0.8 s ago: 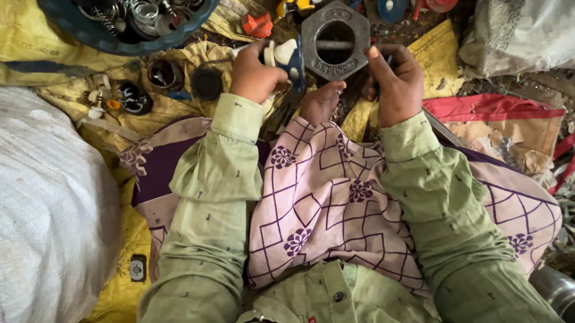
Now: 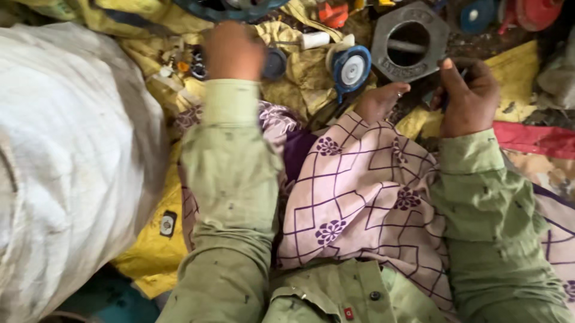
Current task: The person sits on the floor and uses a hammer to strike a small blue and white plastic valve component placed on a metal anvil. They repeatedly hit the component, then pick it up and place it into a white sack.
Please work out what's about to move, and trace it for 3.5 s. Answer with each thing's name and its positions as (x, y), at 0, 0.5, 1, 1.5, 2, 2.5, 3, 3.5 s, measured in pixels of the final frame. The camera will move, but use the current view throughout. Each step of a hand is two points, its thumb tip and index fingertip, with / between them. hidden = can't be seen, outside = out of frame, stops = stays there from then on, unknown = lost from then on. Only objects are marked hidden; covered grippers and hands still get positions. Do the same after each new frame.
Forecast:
blue and white plastic valve: (351, 69) (351, 69) (351, 69) (338, 70) (350, 63) (350, 58) (351, 58) (355, 57)
thin dark blue plastic piece: (462, 74) (478, 72) (514, 74) hidden hidden hidden hidden hidden
left hand: (258, 44)/(245, 46) (247, 70)/(230, 65) (242, 67)/(232, 65) (347, 68)/(375, 85) (341, 36)/(358, 47) (333, 31)/(354, 36) (334, 31)/(359, 38) (340, 28)/(364, 37)
right hand: (446, 64)/(446, 67) (467, 58)/(463, 66) outside/(534, 42) (422, 67)/(436, 46) (439, 18)/(447, 0) (451, 16)/(456, 3) (429, 16)/outside (435, 5)/outside

